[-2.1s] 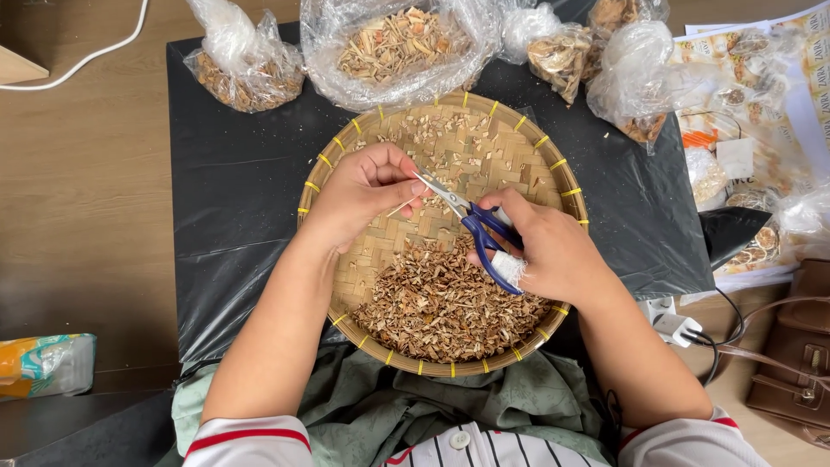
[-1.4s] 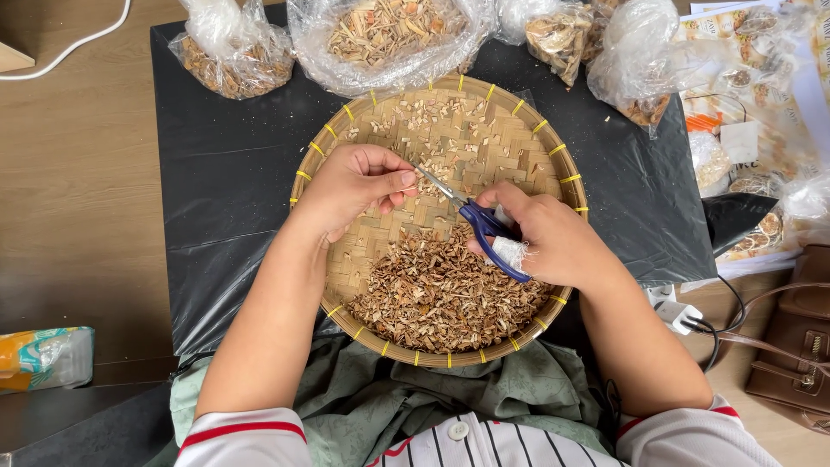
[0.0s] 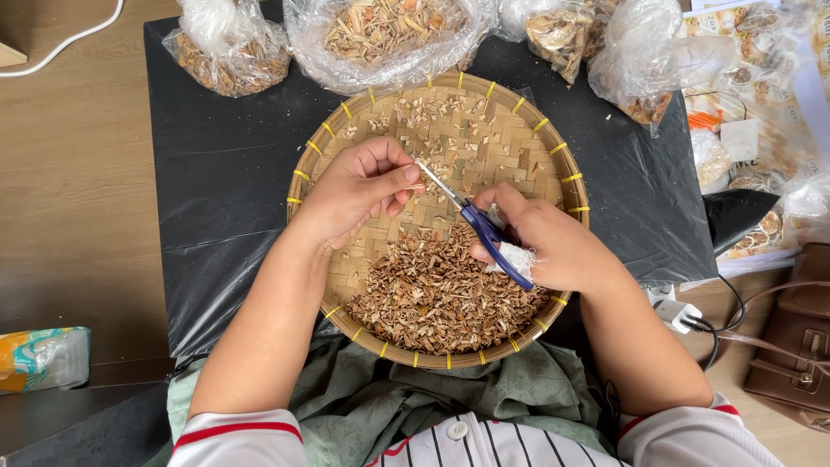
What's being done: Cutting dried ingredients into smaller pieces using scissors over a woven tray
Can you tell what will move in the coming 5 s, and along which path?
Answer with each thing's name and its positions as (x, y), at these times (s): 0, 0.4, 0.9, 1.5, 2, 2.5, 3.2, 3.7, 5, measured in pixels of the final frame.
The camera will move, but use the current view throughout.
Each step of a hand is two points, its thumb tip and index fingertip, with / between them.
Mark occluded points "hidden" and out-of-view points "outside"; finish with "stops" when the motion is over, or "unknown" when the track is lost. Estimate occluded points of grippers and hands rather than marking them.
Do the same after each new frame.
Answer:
thin pale dried strip: (414, 184) (411, 190) (411, 184) (411, 192) (407, 198) (408, 180) (409, 157) (416, 159) (417, 164)
left hand: (416, 172)/(413, 173) (411, 181)/(411, 180) (409, 172)/(409, 169) (414, 178)/(414, 176) (410, 185)/(411, 181) (406, 172)/(408, 165) (402, 161)/(396, 138) (402, 168)/(403, 160) (402, 172)/(406, 161)
right hand: (468, 248)/(475, 214) (469, 241)/(476, 219) (474, 246)/(480, 222) (470, 247)/(480, 220) (474, 244)/(480, 229) (474, 231)/(483, 216) (477, 238)/(480, 208) stops

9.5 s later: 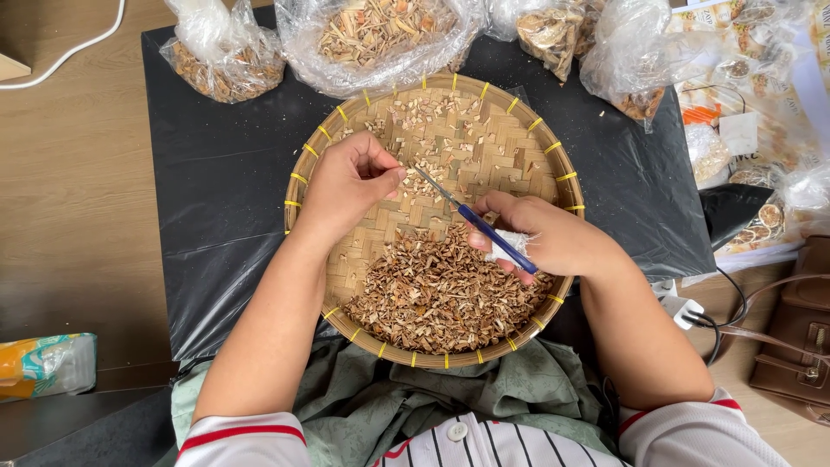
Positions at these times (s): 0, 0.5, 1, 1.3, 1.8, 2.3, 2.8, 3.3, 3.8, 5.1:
blue-handled scissors: (468, 214) (466, 217) (475, 196) (517, 157) (498, 155) (500, 156) (494, 159) (493, 159) (500, 158) (523, 148)
short pale dried slice: hidden hidden hidden hidden hidden hidden hidden (369, 20) (395, 131) (375, 131)
left hand: (395, 180)/(395, 168) (400, 181)/(399, 169) (394, 175)/(397, 162) (407, 173)/(401, 152) (369, 141)/(370, 117) (362, 51)/(365, 49) (357, 36)/(357, 6) (366, 33)/(374, 18) (396, 141)/(389, 121) (373, 140)/(375, 128)
right hand: (472, 243)/(472, 231) (470, 244)/(472, 233) (476, 227)/(472, 211) (503, 190)/(532, 131) (505, 194)/(505, 134) (511, 193)/(509, 134) (510, 195)/(507, 138) (508, 197)/(506, 138) (501, 194)/(509, 136) (500, 207)/(529, 126)

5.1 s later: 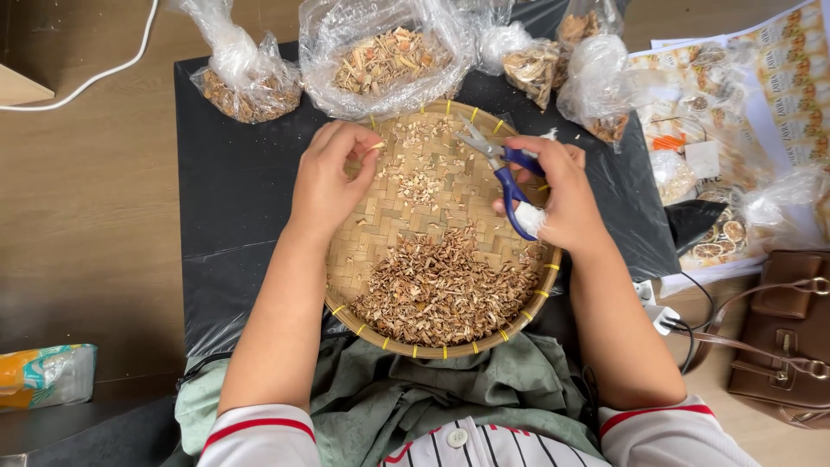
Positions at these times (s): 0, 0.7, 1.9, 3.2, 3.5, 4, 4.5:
blue-handled scissors: (503, 161) (507, 176) (480, 185) (461, 191) (466, 191) (468, 185) (445, 205)
short pale dried slice: (376, 147) (336, 219) (331, 210) (336, 216) (342, 223) (338, 207) (400, 183)
left hand: (374, 154)/(377, 144) (334, 226)/(336, 219) (323, 215)/(330, 208) (337, 221)/(335, 217) (343, 231)/(342, 223) (340, 213)/(339, 207) (403, 192)/(395, 182)
right hand: (486, 212)/(508, 142) (494, 208)/(517, 154) (489, 215)/(491, 169) (479, 214)/(469, 167) (477, 225)/(474, 164) (472, 218)/(482, 171) (437, 228)/(445, 193)

